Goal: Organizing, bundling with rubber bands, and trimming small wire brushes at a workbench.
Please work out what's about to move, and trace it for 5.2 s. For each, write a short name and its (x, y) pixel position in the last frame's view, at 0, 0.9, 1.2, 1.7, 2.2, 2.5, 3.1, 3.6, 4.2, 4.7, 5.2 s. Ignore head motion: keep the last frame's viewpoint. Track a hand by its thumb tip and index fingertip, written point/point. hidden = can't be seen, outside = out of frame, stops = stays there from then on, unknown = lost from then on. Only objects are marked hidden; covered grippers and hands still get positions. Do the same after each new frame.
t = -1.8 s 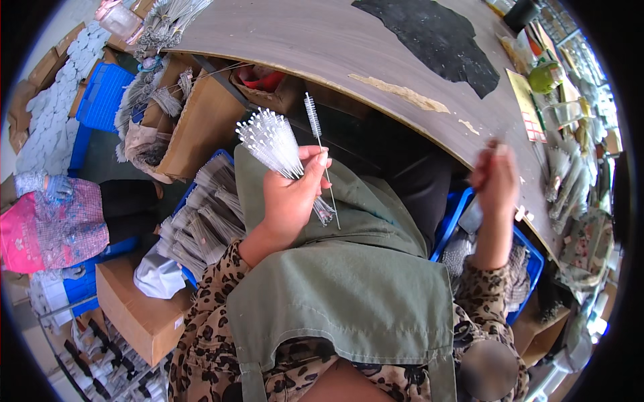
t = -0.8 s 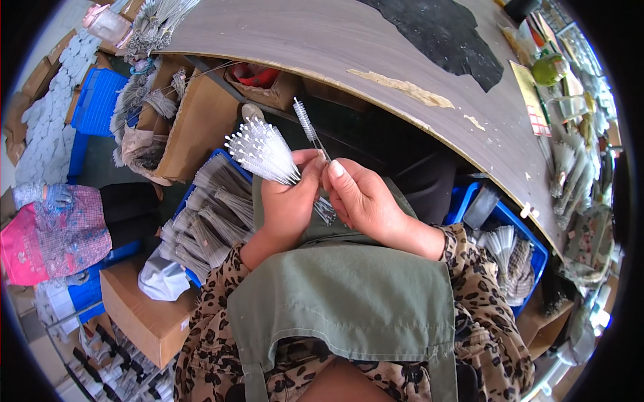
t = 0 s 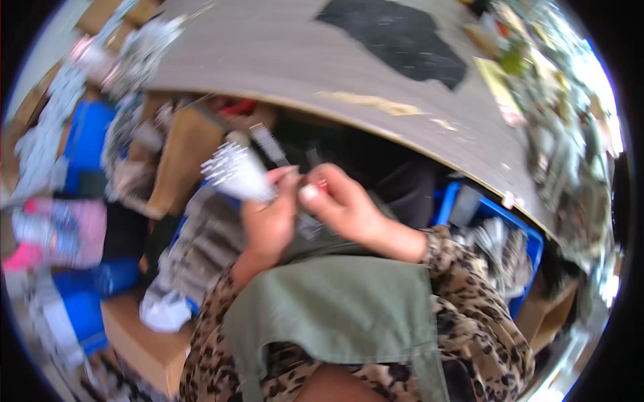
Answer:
short bundle of white wire brushes: (257, 186) (266, 178) (272, 176) (294, 153) (287, 149) (329, 136) (332, 111) (337, 111) (318, 91) (332, 90) (249, 11)
long bundle of white wire brushes: (554, 156) (554, 156) (554, 156) (557, 159) (562, 165) (561, 131) (363, 89) (370, 95) (391, 93) (393, 94) (409, 59)
red-handled thread snips: (318, 176) (444, 125) (474, 113) (548, 175) (549, 182) (546, 169) (430, 133) (413, 139) (409, 133) (413, 139) (418, 91)
single white wire brush: (285, 169) (432, 85) (461, 106) stops
single white wire brush: hidden hidden hidden hidden hidden hidden hidden hidden hidden (362, 82) (300, 10)
left hand: (289, 177)/(290, 171) (273, 154)/(275, 151) (279, 154)/(280, 152) (294, 136)/(298, 128) (292, 129)/(291, 119) (358, 120)/(354, 114) (358, 93)/(362, 98) (353, 97)/(368, 84) (350, 75)/(347, 76) (360, 70)/(357, 74) outside
right hand: (306, 191)/(312, 192) (438, 125)/(444, 129) (472, 120)/(475, 120) (545, 169)/(551, 179) (548, 177)/(550, 187) (537, 157)/(548, 164) (406, 141)/(396, 136) (391, 150)/(376, 148) (376, 150)/(389, 144) (383, 155)/(386, 144) (403, 96)/(416, 97)

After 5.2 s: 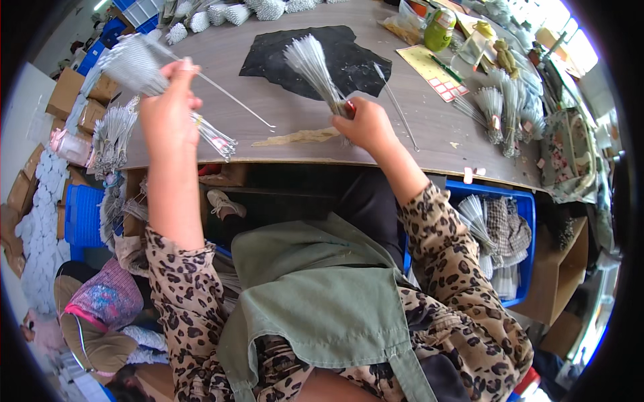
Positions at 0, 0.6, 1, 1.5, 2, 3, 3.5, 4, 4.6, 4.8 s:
short bundle of white wire brushes: (171, 97) (242, 70) (247, 70) (244, 75) (246, 83) (270, 77) (239, 95) (267, 113) (327, 150) (329, 150)
red-handled thread snips: (347, 107) (415, 101) (410, 97) (303, 94) (304, 91) (315, 97) (304, 115) (342, 105) (333, 51) (330, 51)
single white wire brush: (396, 106) (396, 106) (390, 81) (276, 91) (271, 69) (289, 85) (266, 87) (322, 68) (320, 21) (315, 23)
single white wire brush: (209, 81) (270, 83) (272, 83) (276, 79) (280, 69) (296, 86) (273, 89) (324, 71) (323, 21) (318, 23)
left hand: (186, 60)/(184, 62) (260, 65)/(250, 64) (264, 67)/(254, 68) (262, 68)/(254, 69) (271, 67)/(271, 66) (286, 68)/(280, 65) (266, 76)/(263, 73) (293, 84)/(292, 88) (352, 127)/(343, 131) (351, 129)/(344, 131)
right hand: (333, 117)/(349, 112) (408, 111)/(419, 109) (402, 105)/(412, 108) (287, 104)/(288, 102) (284, 104)/(285, 104) (293, 103)/(296, 102) (285, 130)/(287, 131) (323, 114)/(325, 117) (324, 62)/(328, 65) (324, 60)/(327, 63)

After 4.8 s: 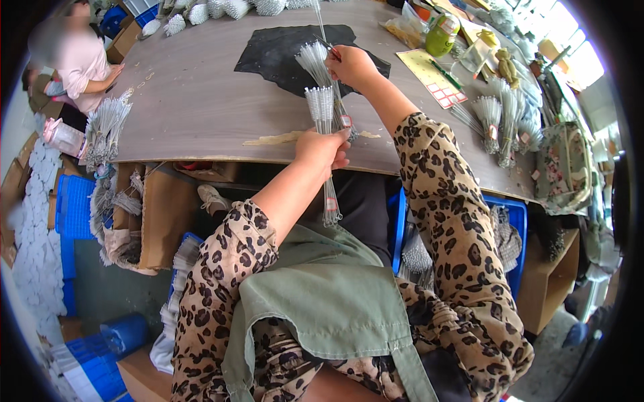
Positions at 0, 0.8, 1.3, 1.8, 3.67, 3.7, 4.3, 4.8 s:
short bundle of white wire brushes: (325, 153) (325, 149) (339, 155) (337, 152) (252, 198) (252, 199) (254, 207) (250, 207)
long bundle of white wire brushes: (328, 83) (328, 83) (332, 86) (333, 87) (323, 99) stops
red-handled thread snips: (333, 51) (323, 74) (323, 71) hidden (305, 184) (305, 187) (300, 209) (302, 210)
single white wire brush: (321, 22) (326, 62) (326, 66) hidden hidden hidden hidden hidden
single white wire brush: (323, 22) (327, 62) (328, 66) hidden hidden hidden hidden hidden
left hand: (349, 132)/(342, 134) (350, 132)/(341, 129) (360, 134)/(351, 134) (354, 129)/(347, 128) (251, 206)/(244, 191) (249, 206)/(243, 191) (251, 210)/(246, 198) (256, 208)/(250, 197)
right hand: (326, 61)/(330, 64) (337, 87)/(340, 99) (335, 81)/(341, 81) (342, 100)/(343, 97) (275, 215)/(274, 189) (276, 217)/(276, 193) (270, 225)/(272, 216) (271, 227)/(274, 220)

